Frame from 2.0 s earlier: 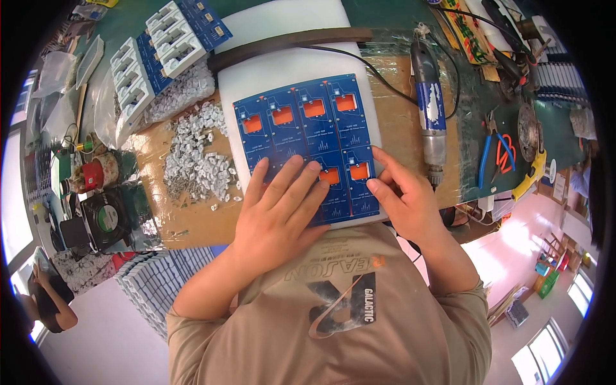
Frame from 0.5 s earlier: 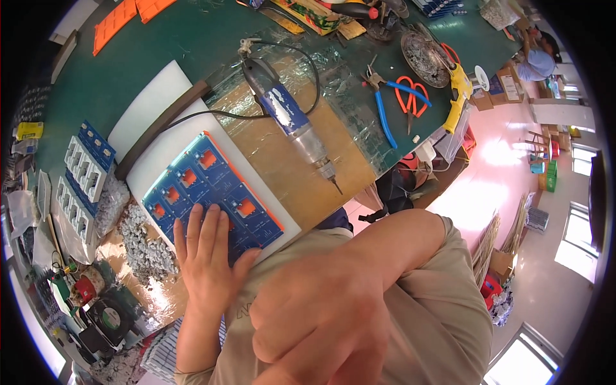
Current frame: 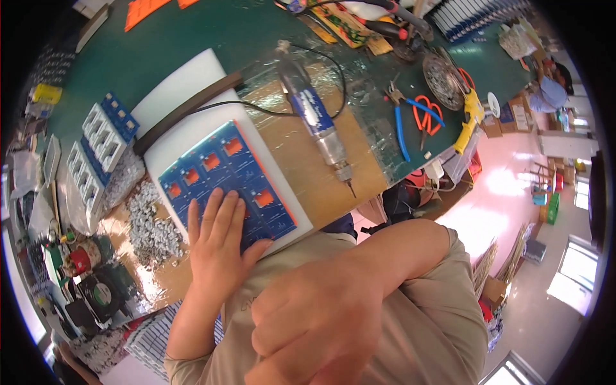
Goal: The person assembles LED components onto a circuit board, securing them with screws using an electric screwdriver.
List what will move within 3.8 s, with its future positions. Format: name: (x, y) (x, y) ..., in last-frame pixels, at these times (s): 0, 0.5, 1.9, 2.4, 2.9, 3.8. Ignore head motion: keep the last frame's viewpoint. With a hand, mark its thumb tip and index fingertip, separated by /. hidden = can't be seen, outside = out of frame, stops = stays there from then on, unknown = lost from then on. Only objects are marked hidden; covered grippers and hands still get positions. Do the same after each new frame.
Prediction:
blue and black electric screwdriver: (313, 111) (329, 99) (377, 75) (370, 69) (365, 73) (363, 78)
left hand: (262, 245)/(238, 205) (166, 276)/(151, 269) (143, 285)/(137, 282) (139, 282)/(133, 278) (144, 271)/(137, 267) (40, 247)/(38, 246)
right hand: outside (326, 110)/(334, 82) (383, 48)/(367, 37) (366, 46)/(361, 32) (355, 58)/(351, 35) (359, 63)/(359, 37)

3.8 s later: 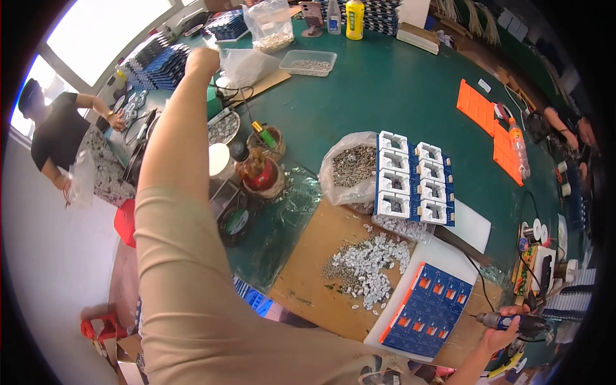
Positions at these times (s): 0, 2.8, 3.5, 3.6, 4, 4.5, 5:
blue and black electric screwdriver: (510, 323) (508, 334) (513, 353) (513, 359) (500, 364) (500, 353) (500, 353)
left hand: (210, 66)/(209, 63) (351, 314)/(362, 310) (368, 323)/(371, 317) (385, 332)/(389, 326) (409, 349)/(417, 343) (414, 350)/(419, 344) (415, 349)/(418, 343)
right hand: (517, 318)/(526, 305) (514, 324)/(523, 312) (520, 361)/(534, 335) (517, 378)/(536, 344) outside/(517, 355) outside/(512, 347) (497, 384)/(514, 346)

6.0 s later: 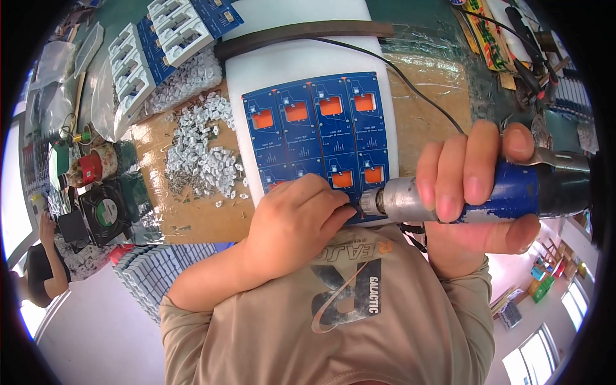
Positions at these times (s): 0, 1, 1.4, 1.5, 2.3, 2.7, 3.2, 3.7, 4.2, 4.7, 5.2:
blue and black electric screwdriver: (496, 193) (501, 168) (499, 104) (494, 102) (479, 99) (478, 98) (437, 70) (390, 50) (402, 55) (439, 87) (366, 77)
left hand: (347, 213)/(341, 205) (344, 196)/(343, 181) (333, 156)/(349, 146) (332, 156)/(349, 146) (332, 161)/(346, 150) (332, 166)/(345, 150) (329, 178)/(337, 158) (327, 182)/(336, 161) (325, 183)/(328, 162) (348, 160)/(344, 150) (312, 160)/(320, 150)
right hand: (528, 265)/(527, 140) (549, 219)/(526, 96) (552, 137)/(499, 40) (547, 124)/(486, 32) (526, 92)/(459, 25) (518, 81)/(452, 24) outside outside outside (452, 44)/(382, 4) (252, 170)/(265, 73)

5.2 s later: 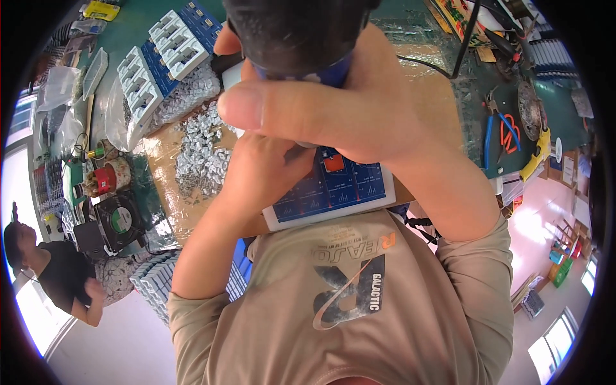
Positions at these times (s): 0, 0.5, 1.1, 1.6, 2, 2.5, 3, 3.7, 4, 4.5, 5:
blue and black electric screwdriver: (300, 53) (237, 74) (272, 102) (303, 104) (280, 149) (297, 207) (370, 193) (426, 200) (399, 221) (395, 226) (423, 225)
left hand: (305, 152)/(310, 142) (314, 147)/(315, 139) (323, 144)/(319, 115) (300, 180)/(286, 145) (255, 178)/(245, 161) (241, 202)/(238, 197) (267, 197)/(267, 190) (323, 185)/(319, 175) (334, 188)/(325, 178) (340, 180)/(333, 169) (352, 179)/(355, 164)
right hand: (224, 119)/(237, 67) (222, 182)/(220, 98) (236, 197)/(237, 113) (250, 184)/(247, 100) (293, 166)/(268, 74) (417, 257)/(295, 60) (477, 252)/(397, 48) (502, 257)/(466, 73) (486, 289)/(450, 87) (412, 284)/(357, 84) (389, 282)/(373, 116)

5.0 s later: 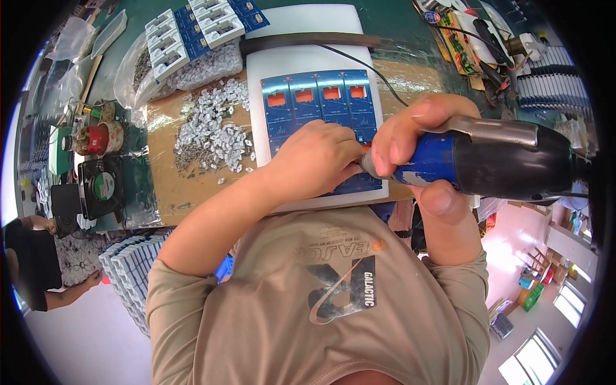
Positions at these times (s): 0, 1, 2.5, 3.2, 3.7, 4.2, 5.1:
blue and black electric screwdriver: (452, 160) (448, 173) (452, 141) (452, 141) (452, 141) (452, 141) (429, 133)
yellow-handled knife: (458, 48) (458, 48) (438, 42) (391, 61) (132, 180) (56, 235) hidden
left hand: (352, 171)/(356, 158) (351, 172)/(356, 163) (262, 168)/(264, 158) (257, 179)/(265, 167) (163, 192)/(173, 188) (62, 232)/(64, 233) (50, 178)/(50, 174)
right hand: (430, 209)/(409, 93) (406, 217)/(409, 109) (438, 58)/(436, 62) (425, 76)/(425, 77) (178, 171)/(180, 164) (254, 103)/(250, 98) (445, 87)/(437, 82)

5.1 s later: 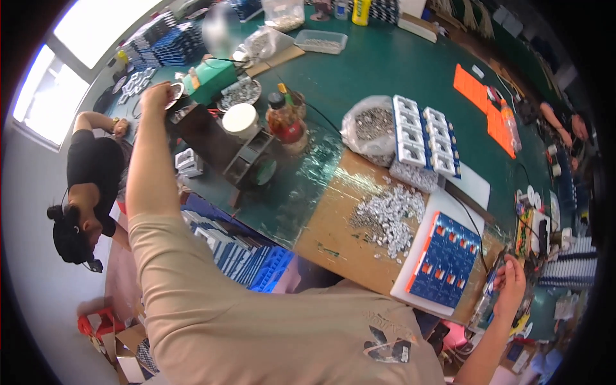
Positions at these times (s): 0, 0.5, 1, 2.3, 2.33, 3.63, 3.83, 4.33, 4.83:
blue and black electric screwdriver: (492, 286) (489, 282) (515, 292) (510, 299) (510, 298) (502, 294) (499, 298) (503, 301) (507, 303)
left hand: (174, 83)/(175, 80) (160, 74)/(159, 60) (431, 293)/(433, 284) (443, 298)/(447, 288) (442, 298)/(447, 288) (384, 257)/(385, 253) (379, 270)/(381, 266) stops
right hand: (510, 264)/(506, 259) (485, 286)/(495, 282) (513, 297)/(506, 279) (512, 322)/(518, 270) (510, 320)/(515, 269) (500, 319)/(506, 273) (496, 324)/(504, 277) (503, 334)/(516, 278) (508, 338)/(526, 280)

